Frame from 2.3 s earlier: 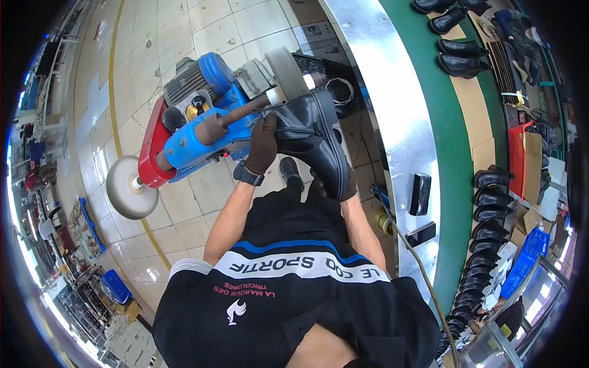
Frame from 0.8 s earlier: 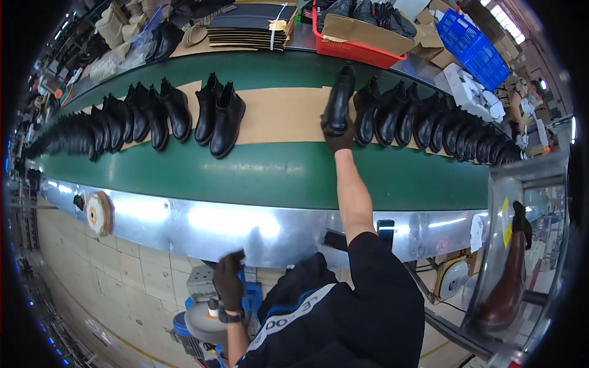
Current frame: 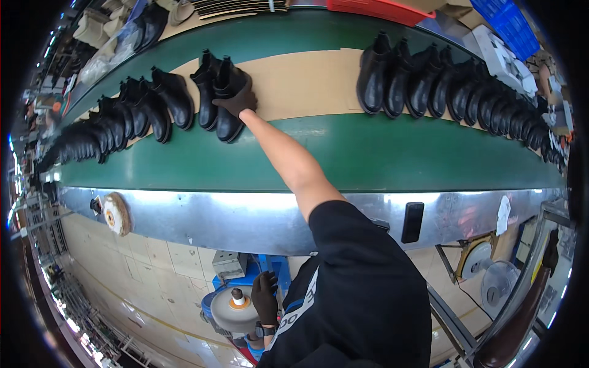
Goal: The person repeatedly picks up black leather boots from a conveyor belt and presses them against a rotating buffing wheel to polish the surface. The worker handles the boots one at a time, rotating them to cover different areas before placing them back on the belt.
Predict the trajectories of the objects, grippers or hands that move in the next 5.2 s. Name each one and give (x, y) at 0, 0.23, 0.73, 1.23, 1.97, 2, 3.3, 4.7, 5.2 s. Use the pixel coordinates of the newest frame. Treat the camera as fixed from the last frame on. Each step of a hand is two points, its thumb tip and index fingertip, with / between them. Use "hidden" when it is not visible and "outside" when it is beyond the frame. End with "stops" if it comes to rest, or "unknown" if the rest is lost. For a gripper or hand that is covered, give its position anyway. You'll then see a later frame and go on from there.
black leather ankle boot: (231, 103) (231, 107) (266, 262) (233, 357) (257, 366) (256, 366) outside (293, 344) (298, 328)
black polishing wax block: (381, 225) (381, 225) (381, 225) (367, 216) (317, 255) (316, 260) (287, 308) hidden (346, 255)
left hand: (261, 277)/(267, 272) (255, 281)/(259, 274) (248, 289)/(260, 269) (237, 351)/(239, 336) (261, 358)/(264, 349) (261, 357)/(264, 348) outside/(270, 358) (306, 334)/(284, 320) (269, 316)/(282, 305)
right hand: (219, 102)/(251, 77) (218, 112)/(241, 83) (302, 284)/(291, 248) (358, 217)/(367, 197) (317, 253)/(312, 234) (312, 260)/(307, 242) (287, 301)/(282, 284) (310, 345)/(275, 343) (330, 332)/(296, 315)

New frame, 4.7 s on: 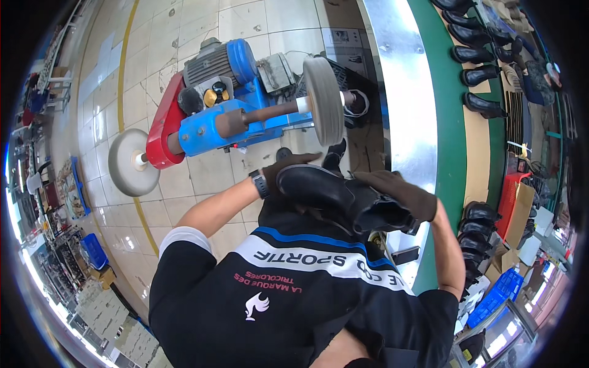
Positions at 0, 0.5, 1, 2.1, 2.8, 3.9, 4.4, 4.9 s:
black leather ankle boot: (342, 198) (336, 192) (353, 188) (333, 183) (346, 179) (338, 158) (343, 172) (323, 170)
left hand: (304, 202)/(321, 167) (307, 142)/(324, 157) (326, 140)/(346, 138) (307, 131)/(329, 139) (332, 155)/(332, 145) (380, 147)/(371, 141) (321, 151)/(322, 141) (296, 135)/(307, 142)
right hand: (385, 224)/(360, 173) (356, 235)/(353, 184) (350, 214)/(355, 201) (343, 210)/(344, 173) (349, 193)/(352, 182) (324, 162)/(318, 156) (346, 170)/(333, 168) (321, 168)/(317, 169)

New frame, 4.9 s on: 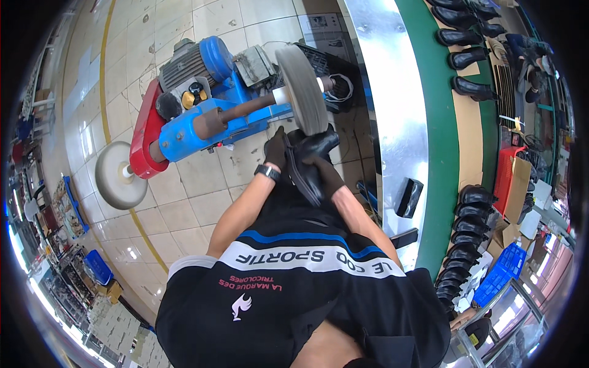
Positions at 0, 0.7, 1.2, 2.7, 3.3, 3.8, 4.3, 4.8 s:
black leather ankle boot: (309, 161) (322, 167) (332, 167) (304, 141) (330, 155) (474, 169) (476, 189) (476, 189)
black leather ankle boot: (473, 89) (473, 89) (473, 89) (473, 89) (473, 89) (473, 89) (473, 89) (451, 80)
left hand: (278, 128)/(291, 134) (308, 142)/(317, 138) (308, 133)/(319, 129) (280, 141)/(286, 131) (297, 166)/(300, 152) (440, 90)/(444, 89) (341, 146)/(342, 141) (351, 129)/(344, 125)
right hand: (306, 159)/(302, 161) (324, 191)/(343, 158) (347, 182)/(334, 170) (332, 120)/(310, 124) (358, 133)/(342, 138) (460, 190)/(459, 183) (458, 146)/(455, 147) (447, 64)/(448, 54)

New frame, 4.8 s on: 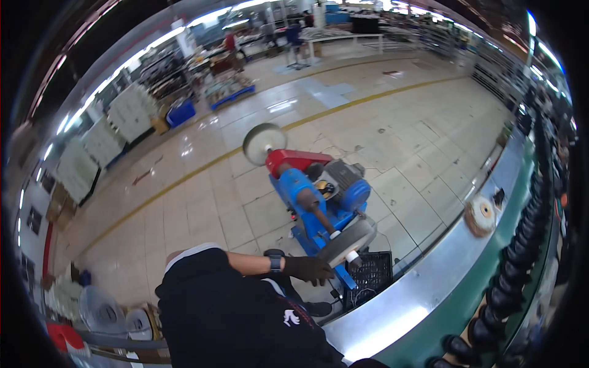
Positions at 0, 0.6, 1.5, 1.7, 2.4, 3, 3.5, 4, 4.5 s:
black leather ankle boot: (418, 357) (393, 283) (284, 315) (287, 316) (311, 288) (280, 295) (298, 276) (311, 303) (305, 283)
left hand: (333, 279)/(334, 279) (331, 260)/(360, 253) (298, 251)/(305, 272) (314, 257)/(317, 283) (342, 256)/(346, 261) (320, 262)/(318, 279) (325, 269)/(328, 280) (323, 261)/(324, 265) (332, 249)/(328, 251)
right hand: (436, 348)/(446, 344) (342, 289)/(345, 254) (264, 310)/(268, 307) (267, 311)/(269, 307) (309, 282)/(309, 278) (268, 294)/(299, 289) (294, 281)/(315, 271) (318, 294)/(313, 290) (317, 293)/(310, 286)

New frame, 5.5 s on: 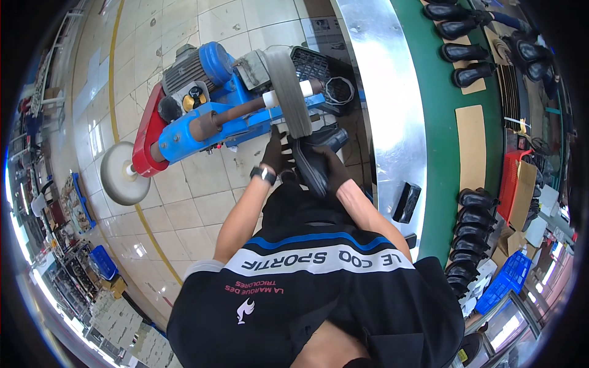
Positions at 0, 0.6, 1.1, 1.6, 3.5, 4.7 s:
black leather ankle boot: (317, 158) (313, 166) (294, 169) (323, 172) (322, 163) (315, 158)
left hand: (286, 131)/(283, 127) (287, 128)/(292, 132) (265, 143)/(269, 143) (308, 140)/(314, 130) (286, 126)/(305, 130) (288, 132)/(300, 128)
right hand: (315, 149)/(304, 150) (309, 166)/(303, 167) (293, 206)/(313, 161) (339, 194)/(337, 169) (339, 165)/(341, 148) (331, 146)/(329, 137)

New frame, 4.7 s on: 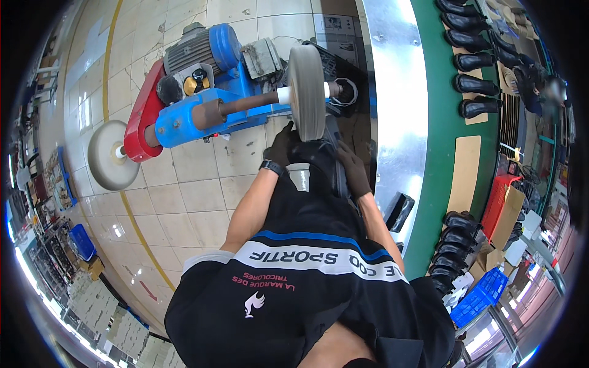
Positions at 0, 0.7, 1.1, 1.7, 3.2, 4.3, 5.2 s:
black leather ankle boot: (322, 161) (291, 144) (301, 160) (408, 176) (466, 209) stops
black leather ankle boot: (480, 107) (480, 107) (480, 107) (480, 107) (488, 131) (344, 203) (329, 147)
left hand: (297, 129)/(308, 127) (277, 151)/(273, 143) (284, 184)/(287, 169) (420, 155)/(414, 145) (411, 137)/(409, 133) (289, 148)/(325, 153) (292, 96)/(312, 100)
right hand: (340, 152)/(338, 142) (315, 122)/(304, 131) (324, 131)/(311, 145) (434, 212)/(441, 212) (474, 126)/(479, 124) (356, 243)/(362, 208) (323, 160)/(320, 154)

